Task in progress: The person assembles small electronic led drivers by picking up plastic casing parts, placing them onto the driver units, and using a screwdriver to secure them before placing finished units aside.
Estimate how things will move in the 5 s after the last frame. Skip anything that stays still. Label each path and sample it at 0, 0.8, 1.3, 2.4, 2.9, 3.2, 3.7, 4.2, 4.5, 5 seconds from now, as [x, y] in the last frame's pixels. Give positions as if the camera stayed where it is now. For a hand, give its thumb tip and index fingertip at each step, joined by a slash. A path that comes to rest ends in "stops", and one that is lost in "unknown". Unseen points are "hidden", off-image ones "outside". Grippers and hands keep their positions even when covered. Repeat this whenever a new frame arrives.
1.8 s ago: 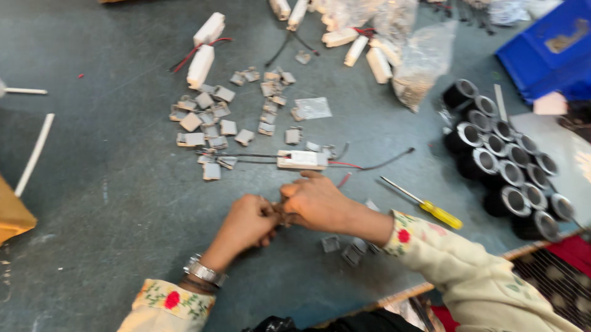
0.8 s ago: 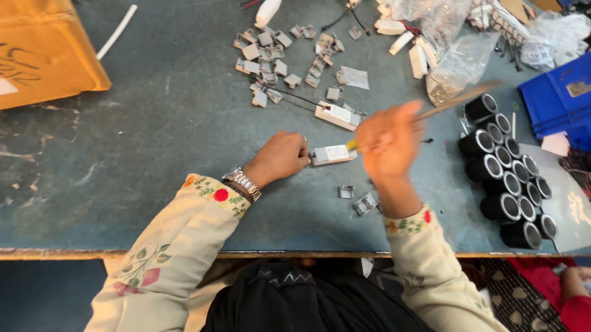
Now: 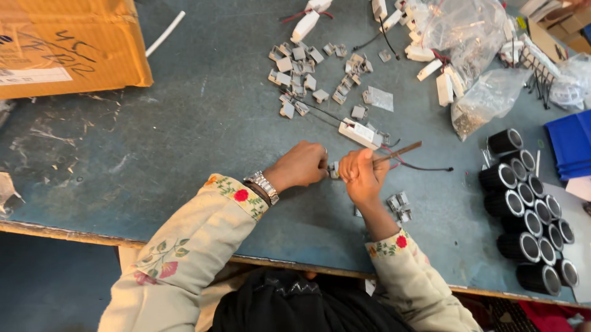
yellow-handled screwdriver: [379, 160] [434, 192] [437, 195] [456, 201] [455, 209] stops
white LED driver with wires: [338, 170] outside hidden hidden hidden hidden hidden hidden hidden hidden
white LED driver with wires: [360, 134] [360, 134] [360, 134] [361, 180] [396, 170] [347, 203] [288, 178] [351, 179] stops
loose black connector wire: [428, 168] [428, 168] [428, 168] [428, 168] [428, 168] [419, 188] [442, 177] stops
grey plastic end cap: hidden hidden hidden hidden hidden hidden hidden [384, 212] [375, 235] [376, 234]
left hand: [321, 173]/[318, 171] [255, 32]/[251, 21] outside [350, 186]/[355, 174] [369, 180]/[387, 174] [309, 212]/[332, 204] [271, 188]/[283, 173] [337, 185]/[343, 171] [335, 186]/[337, 167] [328, 192]/[327, 185]
right hand: [370, 149]/[357, 171] [423, 197]/[436, 186] [422, 196]/[436, 186] [432, 185]/[444, 171] [382, 138]/[383, 116] [432, 168]/[439, 146] [333, 232]/[326, 222] [381, 220]/[386, 215] [370, 245]/[379, 241] [370, 241]/[386, 227]

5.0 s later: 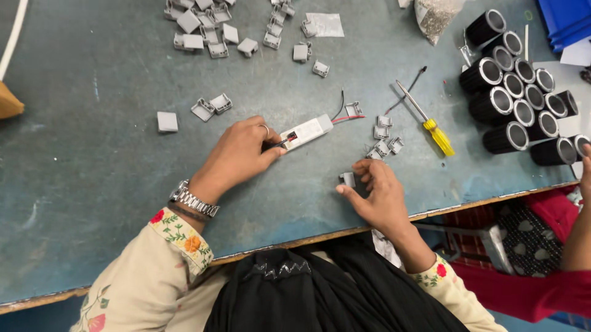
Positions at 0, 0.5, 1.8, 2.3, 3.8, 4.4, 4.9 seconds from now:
yellow-handled screwdriver: [428, 124] [428, 124] [428, 124] [428, 124] [428, 124] [479, 137] [385, 86]
white LED driver with wires: [306, 133] [306, 137] [299, 139] [296, 139] [320, 138] [311, 142] [307, 146]
grey plastic end cap: [347, 180] [339, 189] [282, 145] [286, 139] [299, 142] [293, 145] [292, 147]
left hand: [280, 151]/[278, 142] [281, 150]/[278, 146] [277, 148]/[272, 147] [290, 151]/[282, 127] [286, 149]/[283, 139] [277, 152]/[274, 153] [276, 152]/[272, 151]
right hand: [342, 189]/[356, 170] [338, 198]/[332, 174] [291, 155]/[282, 134] [293, 152]/[285, 135] [382, 139]/[394, 108] [471, 130]/[486, 114] [393, 65]/[358, 96]

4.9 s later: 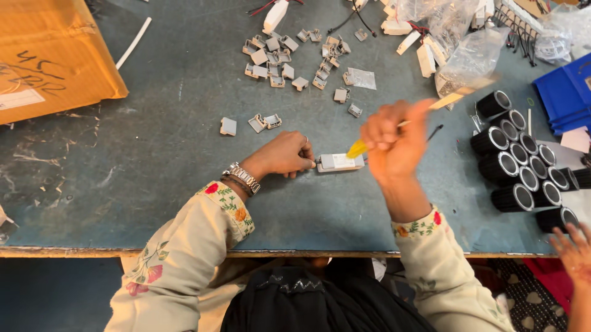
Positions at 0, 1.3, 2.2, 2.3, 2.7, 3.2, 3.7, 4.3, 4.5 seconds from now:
yellow-handled screwdriver: [414, 117] [369, 147] [359, 144] [358, 144] [353, 142] [327, 130] [320, 123] [324, 125] [311, 128]
white LED driver with wires: [340, 162] [332, 166] [340, 170] [341, 171] [312, 116] [232, 86] [232, 87] [241, 72] [211, 41]
grey plastic end cap: [326, 163] [321, 166] [324, 169] [324, 170] hidden hidden hidden hidden [194, 54]
left hand: [312, 165]/[308, 164] [310, 167]/[305, 166] [322, 182]/[318, 150] [329, 190]/[330, 149] [301, 134]/[291, 109] [251, 112]/[226, 91] [257, 119]/[214, 74] [252, 84]/[222, 62] [208, 64]/[185, 51]
right hand: [422, 103]/[392, 122] [368, 137]/[351, 161] [397, 138]/[368, 132] [389, 133]/[362, 128] [362, 135]/[357, 123] [337, 135]/[329, 134] [326, 129]/[315, 149] [326, 127]/[313, 145] [315, 134]/[301, 136]

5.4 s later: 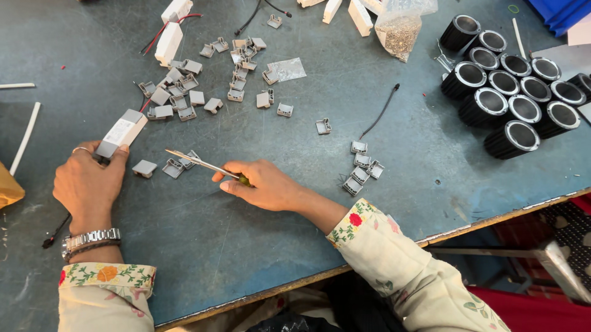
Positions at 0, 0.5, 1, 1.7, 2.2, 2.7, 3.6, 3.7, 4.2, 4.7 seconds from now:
yellow-handled screwdriver: [223, 172] [233, 175] [239, 177] [218, 179] [216, 180] [216, 182] [223, 165] [224, 162] [230, 195] [241, 196]
white LED driver with wires: [122, 135] outside hidden hidden hidden hidden hidden hidden hidden hidden
large bunch of grey plastic caps: [175, 91] [175, 91] [175, 91] [175, 91] [175, 91] [175, 91] [180, 89] [197, 95] [259, 139] [259, 139]
small bunch of grey plastic caps: [242, 61] [242, 61] [242, 61] [242, 61] [242, 61] [242, 61] [242, 61] [242, 61] [256, 55] [307, 84]
left hand: [123, 149]/[100, 148] outside outside outside unknown
right hand: [224, 187]/[219, 181] [225, 187]/[219, 183] [229, 186]/[224, 183] [214, 193]/[210, 189] [215, 195]/[213, 189] [217, 197]/[214, 192] [215, 173]/[209, 172] [216, 169]/[208, 168] [220, 201]/[218, 201] [238, 202]/[236, 194]

